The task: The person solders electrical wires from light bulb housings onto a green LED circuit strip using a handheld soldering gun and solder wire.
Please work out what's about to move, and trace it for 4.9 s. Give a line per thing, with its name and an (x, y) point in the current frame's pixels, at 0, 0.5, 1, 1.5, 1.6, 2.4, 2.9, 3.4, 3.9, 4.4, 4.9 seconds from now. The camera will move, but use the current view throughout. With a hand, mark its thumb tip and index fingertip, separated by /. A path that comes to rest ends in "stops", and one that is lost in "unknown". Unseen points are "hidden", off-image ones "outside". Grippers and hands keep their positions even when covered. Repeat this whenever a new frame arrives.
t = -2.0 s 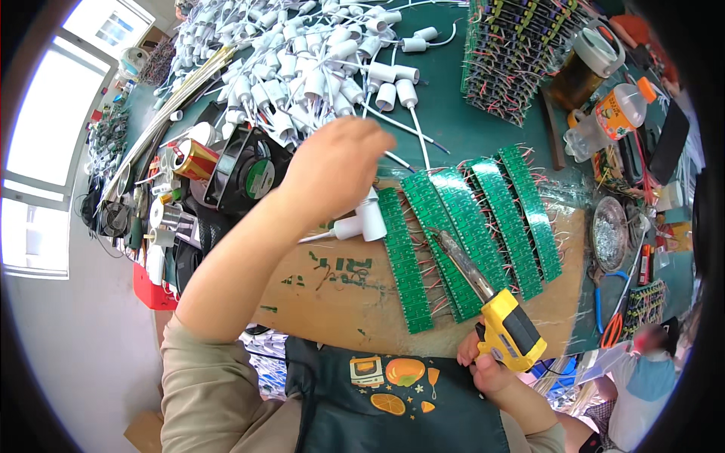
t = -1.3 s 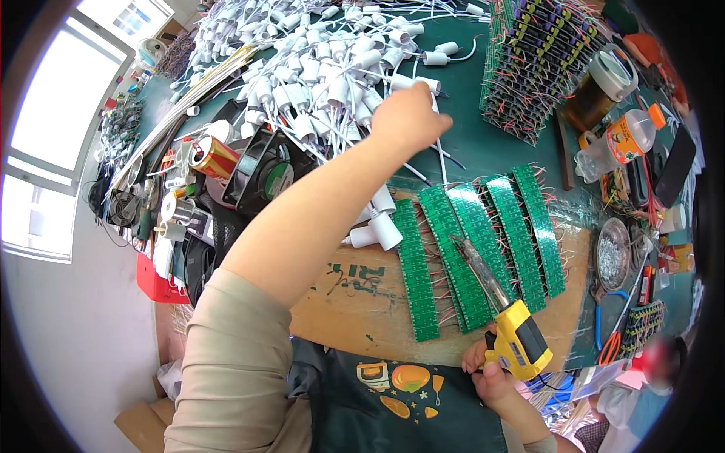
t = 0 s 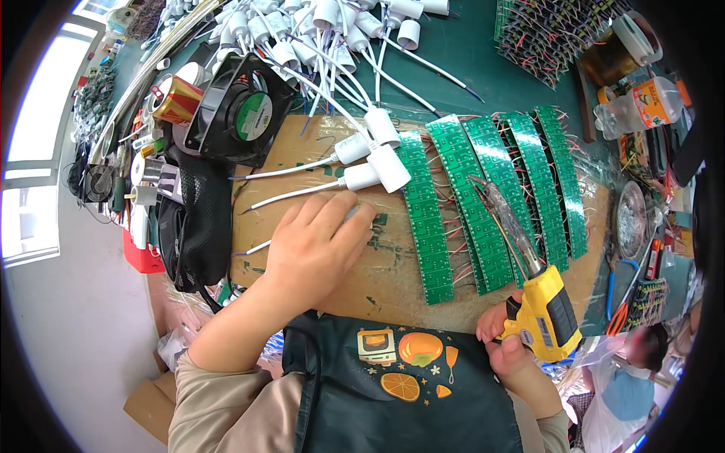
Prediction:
yellow soldering gun: (543, 304) (533, 309) (511, 305) (512, 301) (512, 301) (515, 301) (526, 302) (536, 301) (546, 300) (557, 302) (557, 301)
white bulb socket with wire: (353, 212) (363, 217) (379, 210) (380, 209) (382, 210) (382, 210) (383, 211) (379, 202) (374, 202) stops
white bulb socket with wire: (356, 39) (356, 39) (356, 39) (356, 39) (356, 39) (356, 39) (356, 39) (356, 39) (356, 39) (392, 203) (353, 288)
left hand: (358, 237)/(370, 206) (369, 237)/(381, 212) (379, 232)/(396, 209) (378, 231)/(398, 211) (378, 230)/(397, 210) (381, 230)/(397, 211) (381, 231)/(397, 212) (372, 217)/(382, 179) (391, 82)/(398, 79) (251, 189)/(254, 167) (345, 303)/(352, 279)
right hand: (506, 344)/(506, 296) (501, 352)/(502, 286) (472, 351)/(478, 310) (469, 349)/(475, 319) (472, 346)/(477, 315) (482, 347)/(480, 311) (495, 349)/(489, 294) unknown

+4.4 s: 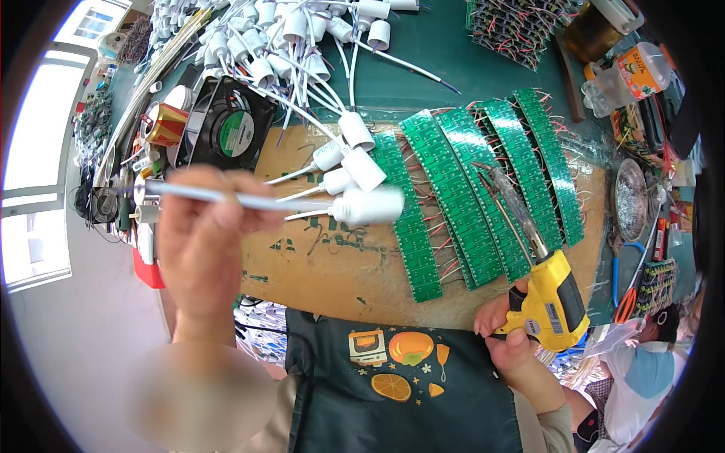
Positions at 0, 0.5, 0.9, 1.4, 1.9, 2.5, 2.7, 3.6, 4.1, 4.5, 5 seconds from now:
yellow soldering gun: (552, 292) (551, 291) (551, 295) (527, 303) (515, 309) (513, 305) (517, 307) (515, 308) (525, 302) (527, 300) (536, 302)
white bulb socket with wire: (372, 205) (341, 290) (358, 247) (365, 239) (370, 234) (370, 233) (369, 233) (371, 232) (368, 232) (362, 225) (380, 225)
left hand: (224, 205)/(227, 186) (335, 305)/(338, 281) (353, 272)/(373, 245) (367, 259)/(380, 234) (370, 246)/(382, 232) (371, 246)/(381, 232) (372, 252)/(382, 230) (371, 249)/(382, 231) (370, 253)/(381, 230) (357, 241)/(348, 217) (343, 241)/(361, 218)
right hand: (516, 340)/(515, 272) (515, 341)/(516, 270) (512, 345)/(514, 273) (496, 359)/(494, 289) (479, 350)/(481, 350) (478, 352)/(481, 322) (481, 355)/(480, 309) (482, 355)/(480, 315) (497, 349)/(491, 294) (501, 345)/(494, 291) (507, 349)/(497, 293)

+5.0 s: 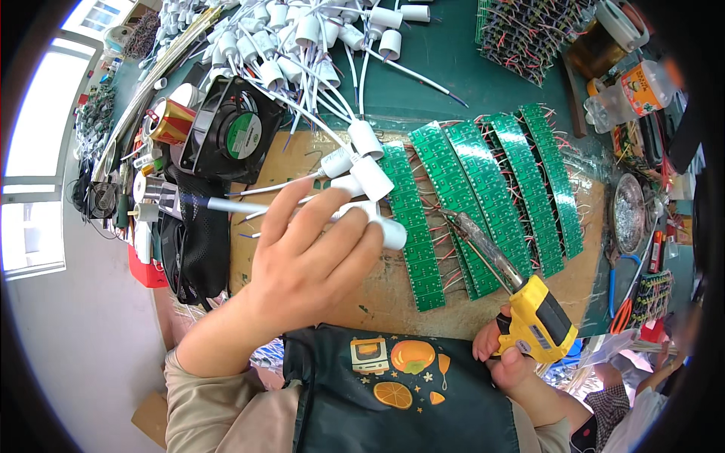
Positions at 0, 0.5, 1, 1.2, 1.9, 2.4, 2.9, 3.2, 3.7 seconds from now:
yellow soldering gun: (536, 313) (535, 312) (546, 311) (545, 312) (546, 314) (525, 335) (517, 331) (516, 326) (515, 324)
white bulb socket with wire: (387, 233) (399, 208) stops
white bulb socket with wire: (351, 36) (351, 36) (417, 25) (355, 233) (348, 292) (367, 262) (373, 259) (374, 259) hidden
left hand: (351, 248)/(370, 226) (392, 71)/(401, 65) outside (252, 224)/(253, 218) (343, 310)/(366, 293) (373, 271)/(390, 257) (384, 262)/(390, 254) (385, 261)/(391, 255) unknown
right hand: (507, 357)/(498, 303) (507, 354)/(500, 297) (517, 353)/(506, 298) (517, 356)/(505, 299) (517, 357)/(509, 298) (489, 376)/(483, 360) (482, 373)/(481, 367) (487, 363)/(483, 364) (486, 368)/(483, 344)

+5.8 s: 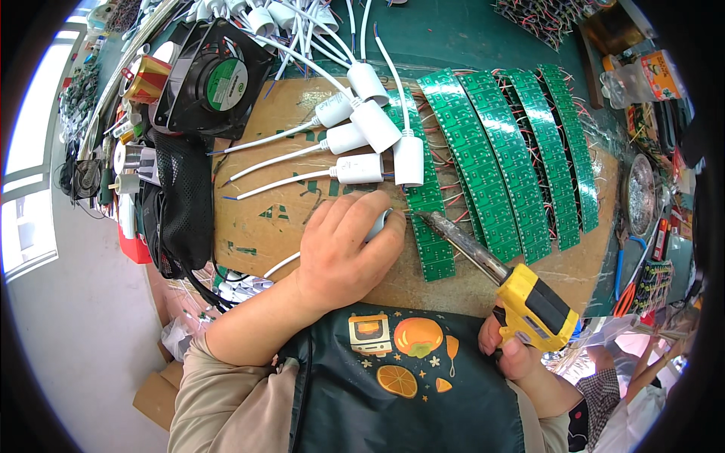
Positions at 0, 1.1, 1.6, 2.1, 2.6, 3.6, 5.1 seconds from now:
yellow soldering gun: (531, 301) (564, 288) (560, 289) (527, 278) (552, 285) (563, 291) (532, 318)
white bulb socket with wire: outside outside outside outside hidden (365, 243) hidden
right hand: (505, 348)/(495, 301) (537, 335)/(528, 264) (530, 331)/(527, 263) (494, 317)/(495, 291) (522, 335)/(510, 280) (530, 340)/(521, 265) (499, 354)/(496, 347)

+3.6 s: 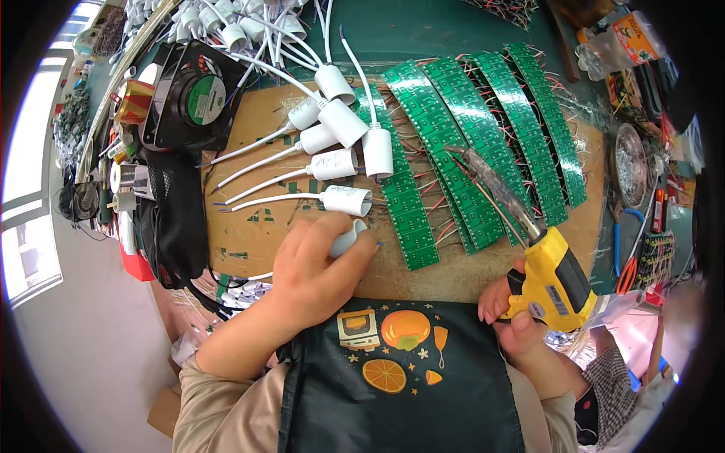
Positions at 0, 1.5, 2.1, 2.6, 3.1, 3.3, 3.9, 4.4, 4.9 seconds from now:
yellow soldering gun: (554, 271) (527, 301) (526, 302) (525, 304) (526, 303) (526, 301) (524, 299) (523, 298) (618, 284)
white bulb socket with wire: (348, 238) hidden (362, 230) (365, 231) (367, 231) (367, 231) (368, 232) (369, 234) (355, 230)
right hand: (522, 323)/(509, 248) (495, 340)/(492, 334) (502, 342)/(496, 335) (492, 341)/(491, 332) (500, 344)/(495, 334) (499, 343)/(494, 337) (500, 338)/(494, 332) (493, 345)/(491, 310) (587, 324)/(581, 260)

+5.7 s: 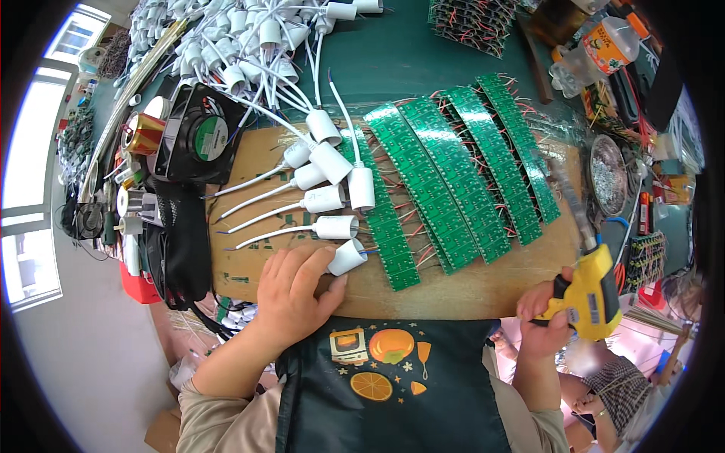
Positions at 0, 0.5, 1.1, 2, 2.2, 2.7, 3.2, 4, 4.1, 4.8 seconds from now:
yellow soldering gun: (591, 285) (548, 283) (545, 278) (552, 279) (553, 281) (553, 290) (530, 324) (506, 332) (506, 332) (507, 326)
white bulb socket with wire: (347, 257) (379, 238) (375, 230) stops
white bulb socket with wire: hidden hidden hidden outside (236, 164) (348, 269) (351, 266) (358, 277) stops
left hand: (334, 274)/(332, 247) (348, 248)/(364, 236) (311, 47)/(296, 29) outside (255, 179)/(293, 147) (362, 276)/(367, 270) (360, 278)/(364, 266) (369, 269)/(365, 265) stops
right hand: (563, 318)/(563, 261) (517, 320)/(515, 260) (515, 314)/(515, 256) (521, 316)/(520, 256) (522, 317)/(519, 256) (521, 325)/(521, 262) (493, 359)/(495, 316) (474, 365)/(480, 360) (473, 366)/(480, 359) (478, 359)/(481, 355)

